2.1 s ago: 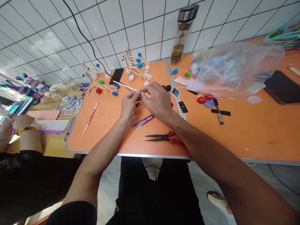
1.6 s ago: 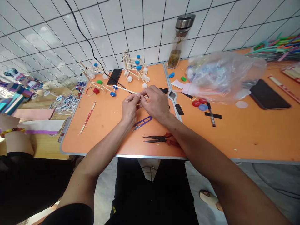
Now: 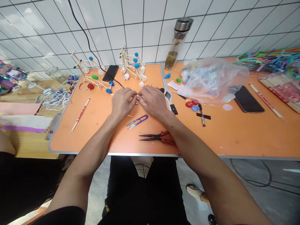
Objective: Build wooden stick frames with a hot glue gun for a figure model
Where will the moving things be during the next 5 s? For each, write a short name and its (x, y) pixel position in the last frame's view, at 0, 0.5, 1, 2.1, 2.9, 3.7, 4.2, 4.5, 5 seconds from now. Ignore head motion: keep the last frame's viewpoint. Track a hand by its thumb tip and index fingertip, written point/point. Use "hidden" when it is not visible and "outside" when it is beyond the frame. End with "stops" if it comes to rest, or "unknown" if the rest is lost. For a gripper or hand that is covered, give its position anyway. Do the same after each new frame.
red-handled needle-nose pliers: (157, 137) (157, 137) (157, 137) (157, 137) (157, 137) (160, 137) (165, 102) (145, 89) (143, 90)
long wooden stick: (137, 97) (138, 97) (138, 97) (136, 94) (134, 92) (136, 90) (130, 85) (131, 84) (134, 85)
left hand: (135, 97)/(137, 97) (135, 97)/(136, 98) (134, 98)/(135, 100) (129, 96)/(130, 97) (127, 94)/(129, 95) (129, 93)/(130, 95) (126, 90)/(127, 92) (130, 89)/(128, 90) (136, 90)/(131, 92)
right hand: (141, 96)/(139, 97) (142, 96)/(139, 98) (141, 97)/(138, 98) (145, 90)/(141, 88) (156, 74)/(160, 72) (164, 139)/(161, 131) (160, 114)/(163, 112) (141, 93)/(143, 95) (141, 96)/(139, 96)

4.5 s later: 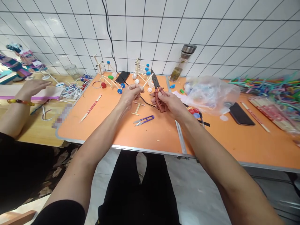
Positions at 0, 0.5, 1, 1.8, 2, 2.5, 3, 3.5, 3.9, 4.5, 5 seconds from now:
red-handled needle-nose pliers: (158, 89) (155, 91) (156, 91) (153, 91) (153, 92) (152, 93) (153, 94) stops
long wooden stick: (145, 84) (148, 85) (140, 86) (149, 87) (150, 86) (151, 89) (152, 89) stops
left hand: (143, 89)/(141, 90) (150, 90)/(144, 91) (145, 84)/(140, 87) (149, 89)/(146, 90) (149, 90)/(147, 92) (148, 94)/(147, 94) (150, 94)/(146, 95) stops
right hand: (154, 92)/(153, 96) (154, 95)/(150, 96) (153, 98)/(151, 95) (154, 101)/(151, 88) (156, 102)/(152, 89) (158, 101)/(153, 91) (159, 101)/(153, 93) (157, 101)/(154, 97) (159, 101)/(156, 98) (157, 102)/(155, 100) (156, 100)/(156, 103)

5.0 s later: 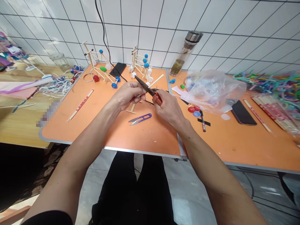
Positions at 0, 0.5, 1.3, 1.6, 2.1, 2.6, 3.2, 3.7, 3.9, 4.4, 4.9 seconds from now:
red-handled needle-nose pliers: (150, 92) (150, 92) (150, 92) (151, 92) (151, 91) (148, 90) (148, 92) (148, 93) (151, 93) (149, 126) (145, 128)
long wooden stick: (150, 86) (150, 86) (150, 87) (150, 88) (150, 86) (148, 86) (149, 86) (150, 85) (139, 79) (130, 89) (139, 103)
short wooden stick piece: hidden hidden hidden hidden hidden hidden hidden hidden hidden (131, 79) (136, 86)
right hand: (154, 97)/(154, 100) (154, 98)/(154, 100) (157, 100)/(152, 96) (158, 100)/(152, 94) (157, 98)/(154, 99) (154, 100)/(154, 97) (151, 102)/(151, 100) (151, 101)/(152, 102) (154, 100)/(155, 100) (156, 133)/(157, 127) (147, 112)/(148, 110)

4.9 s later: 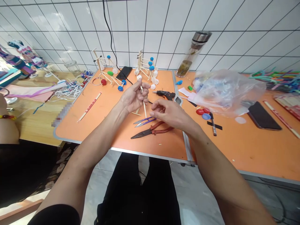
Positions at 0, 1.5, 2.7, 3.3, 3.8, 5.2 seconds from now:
long wooden stick: (144, 105) (166, 92) (169, 85) (168, 85) stops
short wooden stick piece: (141, 88) (161, 98) (135, 73) stops
left hand: (142, 71)/(148, 87) (168, 100)/(159, 105) (133, 77)/(134, 79) stops
right hand: (151, 114)/(153, 112) (162, 96)/(164, 100) (166, 90)/(166, 95) (165, 91)/(167, 96) (164, 92)/(167, 97) (164, 93)/(165, 97)

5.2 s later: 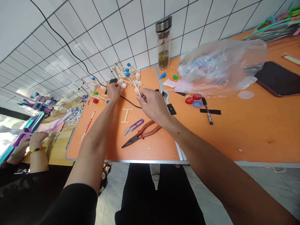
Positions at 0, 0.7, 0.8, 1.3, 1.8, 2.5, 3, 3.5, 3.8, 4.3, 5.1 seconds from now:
long wooden stick: (139, 91) (139, 91) (138, 91) (139, 93) (134, 98) (131, 105) stops
short wooden stick piece: (120, 86) (120, 86) (120, 86) (116, 85) (126, 101) (127, 105) (127, 103) (128, 103) (128, 103) (125, 103) (125, 104)
left hand: (119, 88)/(121, 89) (119, 88)/(121, 89) (119, 88)/(121, 89) (117, 87)/(119, 89) (129, 101)/(127, 102) (130, 104)/(130, 105) (129, 103)/(129, 105) (130, 103)/(130, 103) (130, 102)/(130, 104) (125, 99)/(126, 104) (127, 100)/(127, 104)
right hand: (139, 97)/(141, 102) (139, 97)/(141, 102) (139, 97)/(141, 101) (139, 97)/(142, 103) (138, 102)/(136, 103) (133, 108)/(136, 110) (133, 108)/(135, 111) (134, 109)/(138, 114) (132, 108)/(138, 114) (134, 108)/(134, 109) (131, 107)/(133, 109)

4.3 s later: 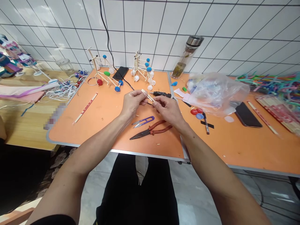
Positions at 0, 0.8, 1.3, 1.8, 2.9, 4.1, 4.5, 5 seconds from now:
red-handled needle-nose pliers: (149, 131) (149, 131) (149, 131) (149, 131) (149, 131) (168, 97) (159, 92) (160, 92)
long wooden stick: (150, 97) (150, 98) (150, 97) (151, 98) (156, 97) (139, 80) (140, 74) (145, 76)
short wooden stick piece: (146, 94) (146, 95) (147, 94) (148, 95) (151, 99) (137, 85) (137, 80) (142, 82)
left hand: (151, 91)/(147, 96) (151, 92)/(147, 96) (152, 93)/(146, 87) (151, 93)/(147, 89) (147, 102)/(147, 105) (138, 87)/(137, 88) (138, 83)/(136, 86) (145, 82)/(141, 88)
right hand: (153, 103)/(150, 104) (151, 101)/(150, 103) (150, 99)/(151, 105) (150, 98)/(151, 106) (165, 98)/(161, 92) (165, 105)/(161, 112) (156, 98)/(152, 97) (158, 100)/(155, 97)

